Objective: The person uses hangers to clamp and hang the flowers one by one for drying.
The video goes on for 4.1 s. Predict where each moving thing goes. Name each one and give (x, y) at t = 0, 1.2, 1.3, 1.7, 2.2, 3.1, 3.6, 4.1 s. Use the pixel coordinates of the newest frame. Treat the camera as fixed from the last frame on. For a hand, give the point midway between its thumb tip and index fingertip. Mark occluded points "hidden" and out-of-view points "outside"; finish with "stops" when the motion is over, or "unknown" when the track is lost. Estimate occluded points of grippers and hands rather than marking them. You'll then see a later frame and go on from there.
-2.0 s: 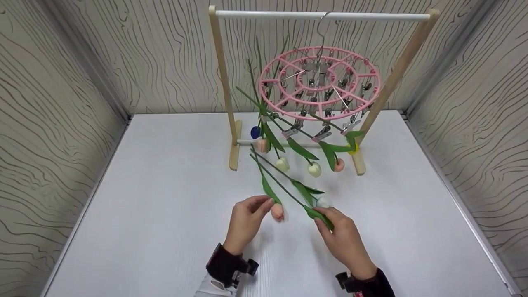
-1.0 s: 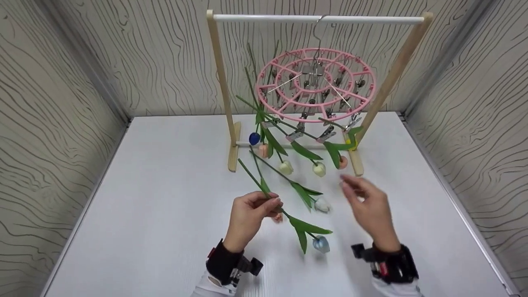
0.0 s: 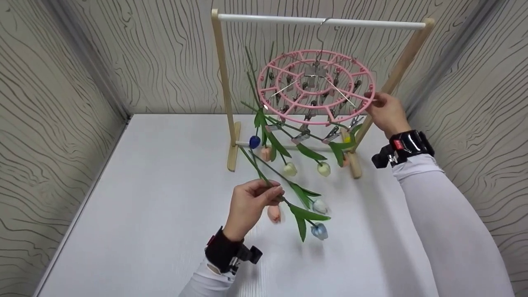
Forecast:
light blue tulip: (290, 205) (306, 168) (305, 168) (312, 158) (317, 152) (327, 153) (325, 153) hidden
left hand: (288, 197) (300, 157) (301, 155) (307, 152) (316, 146) (320, 141) (315, 139) unknown
right hand: (369, 106) (357, 133) (355, 134) (352, 138) (349, 140) (341, 142) (338, 143) unknown

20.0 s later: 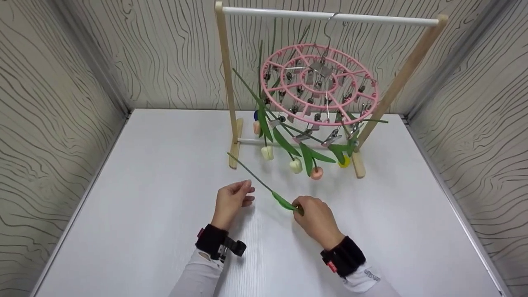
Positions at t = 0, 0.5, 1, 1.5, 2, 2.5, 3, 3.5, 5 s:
white and blue tulip: (356, 125) (356, 125) (356, 125) (356, 125) (370, 114) (365, 119) (349, 159) stops
peach pink tulip: (273, 193) (277, 209) (278, 206) (277, 204) (278, 203) (277, 204) (276, 204) (280, 204) (339, 163)
left hand: (258, 190) (267, 192) (268, 188) (269, 187) (269, 187) (268, 187) (267, 188) (273, 189) (335, 156)
right hand: (301, 219) (304, 234) (391, 141) (389, 102) (379, 112) (391, 115) (382, 103) (375, 107) (375, 140)

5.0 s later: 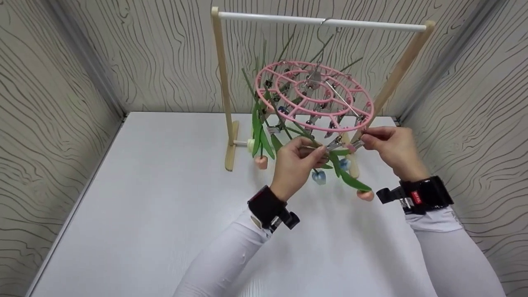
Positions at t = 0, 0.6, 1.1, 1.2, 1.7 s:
peach pink tulip: (332, 163) (340, 152) (351, 151) (352, 151) hidden
left hand: (329, 157) (339, 150) (352, 146) (353, 145) unknown

